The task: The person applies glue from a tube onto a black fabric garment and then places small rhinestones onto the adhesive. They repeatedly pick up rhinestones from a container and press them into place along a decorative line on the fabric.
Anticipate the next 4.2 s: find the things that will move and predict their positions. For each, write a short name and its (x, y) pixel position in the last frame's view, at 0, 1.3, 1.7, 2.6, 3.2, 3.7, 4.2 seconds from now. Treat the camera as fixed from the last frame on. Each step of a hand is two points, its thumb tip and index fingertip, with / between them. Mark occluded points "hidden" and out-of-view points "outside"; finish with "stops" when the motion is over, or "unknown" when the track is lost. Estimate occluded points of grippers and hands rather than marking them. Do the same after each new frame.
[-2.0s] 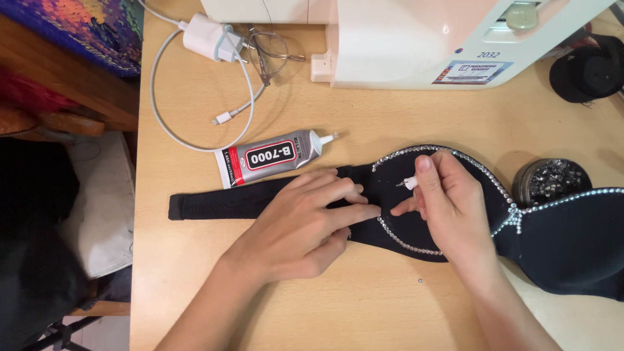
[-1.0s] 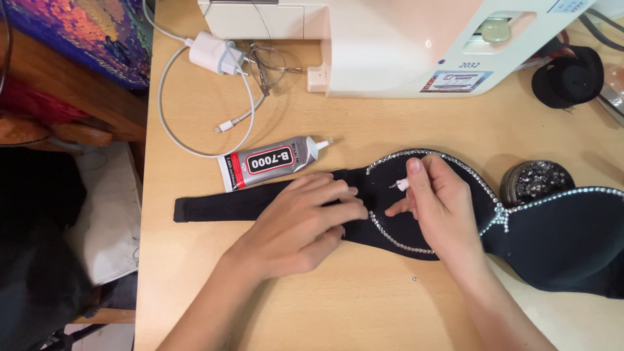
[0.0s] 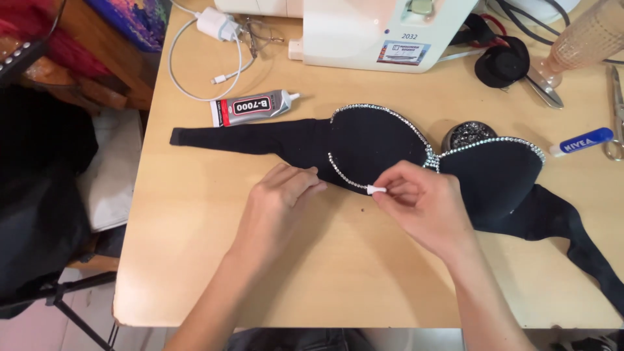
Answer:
white glue cap with pin: (373, 189) (376, 169) (340, 120) (317, 101) (312, 99) stops
left hand: (320, 185)/(319, 188) (339, 197)/(345, 173) (299, 127)/(298, 109) (275, 108)/(278, 110) (271, 105)/(274, 106) (271, 105)/(274, 109) (272, 107)/(274, 112)
right hand: (376, 200)/(378, 188) (380, 177)/(383, 171) (343, 128)/(348, 117) (321, 109)/(327, 115) (317, 105)/(320, 110) stops

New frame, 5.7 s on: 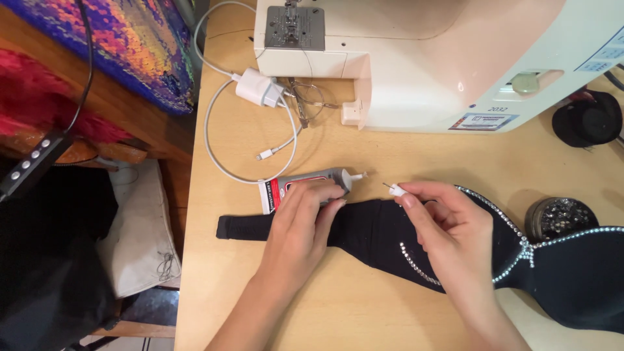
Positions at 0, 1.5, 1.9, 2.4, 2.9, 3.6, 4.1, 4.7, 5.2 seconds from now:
white glue cap with pin: (397, 190) (391, 229) (390, 228) (395, 222) (396, 220) (406, 220) (409, 232) stops
small silver rhinestone: hidden (380, 232) (379, 231) (382, 225) (382, 222) (394, 222) (398, 235) stops
left hand: (339, 204)/(339, 193) (384, 237)/(375, 231) (384, 237)/(376, 231) (386, 244)/(382, 221) (381, 240)/(379, 205) (381, 251)/(387, 218) (379, 252)/(396, 222) (384, 254)/(405, 224) (387, 232)/(403, 223)
right hand: (405, 197)/(403, 189) (403, 225)/(392, 231) (402, 224)/(391, 228) (407, 222)/(398, 221) (407, 222)/(401, 217) (418, 218)/(408, 215) (413, 228)/(414, 232) (413, 235)/(415, 235) (411, 236)/(411, 236)

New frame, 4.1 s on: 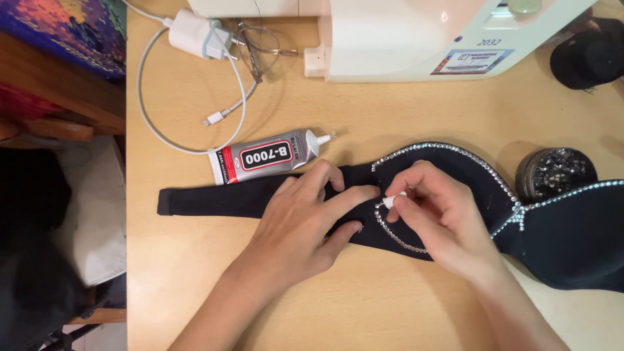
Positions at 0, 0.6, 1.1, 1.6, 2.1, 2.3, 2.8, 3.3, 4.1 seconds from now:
left hand: (356, 226)/(373, 191) (361, 228)/(384, 192) (362, 203)/(381, 191) (375, 197)/(377, 189) (369, 199)/(379, 189) (344, 204)/(378, 190) (344, 199)/(383, 190) (346, 208)/(388, 193) (348, 210)/(387, 191)
right hand: (394, 197)/(395, 200) (395, 204)/(397, 204) (392, 205)/(392, 205) (391, 209)/(395, 210) (392, 212)/(396, 211) stops

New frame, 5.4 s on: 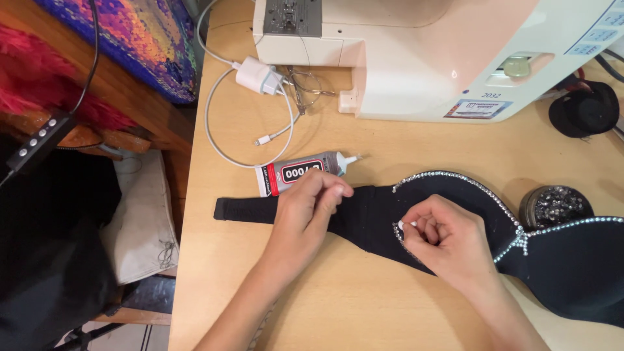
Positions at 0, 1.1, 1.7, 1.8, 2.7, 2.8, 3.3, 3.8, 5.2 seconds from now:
white glue cap with pin: (402, 225) (403, 223) (403, 227) (403, 227) (412, 223) (416, 216) (421, 209) stops
left hand: (339, 186)/(350, 191) (366, 218)/(373, 216) (362, 238)/(393, 222) (363, 242)/(393, 220) (366, 239)/(388, 221) (361, 233)/(390, 222) (375, 224)/(380, 218) (383, 222)/(367, 216) (386, 230)/(363, 214)
right hand: (407, 228)/(407, 221) (405, 224)/(404, 220) (406, 224)/(403, 229) (405, 223)/(401, 228) (413, 216)/(419, 218) (421, 206)/(421, 214) (433, 194)/(440, 225) (436, 192)/(438, 220) (431, 194)/(434, 222)

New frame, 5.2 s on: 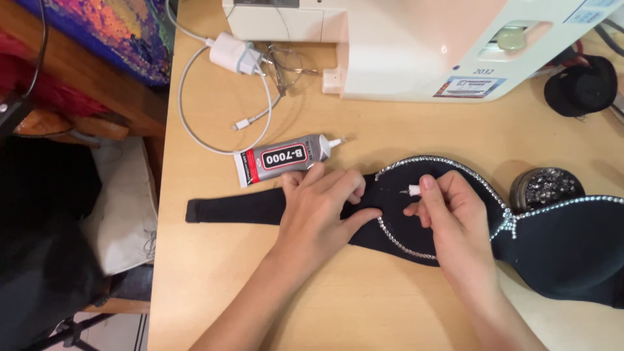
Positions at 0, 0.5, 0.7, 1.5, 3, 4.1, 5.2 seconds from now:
white glue cap with pin: (414, 190) (409, 196) (410, 195) (409, 197) (404, 188) (362, 135) (365, 134)
left hand: (379, 217)/(355, 201) (379, 213)/(354, 204) (380, 211)/(354, 203) (384, 215)/(355, 204) (340, 185)/(338, 147) (334, 189)/(320, 141) (328, 192)/(322, 140)
right hand: (427, 178)/(430, 208) (419, 183)/(424, 214) (419, 183)/(424, 210) (418, 183)/(423, 214) (415, 174)/(419, 204) (370, 136)/(369, 131) (373, 136)/(374, 131)

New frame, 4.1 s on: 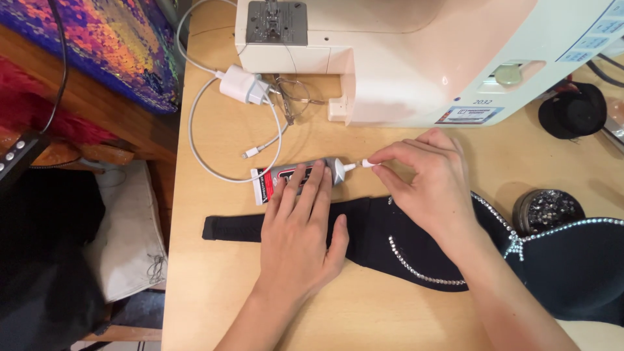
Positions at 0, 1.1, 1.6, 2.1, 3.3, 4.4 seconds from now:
left hand: (343, 217)/(328, 170) (337, 220)/(330, 169) (332, 222)/(332, 171) (331, 231)/(331, 174) (330, 238)/(329, 176) (329, 238)/(331, 177)
right hand: (375, 164)/(374, 159) (377, 163)/(378, 158) (377, 166)/(380, 160) (378, 168)/(383, 163) (377, 169)/(380, 164) (381, 168)/(384, 170)

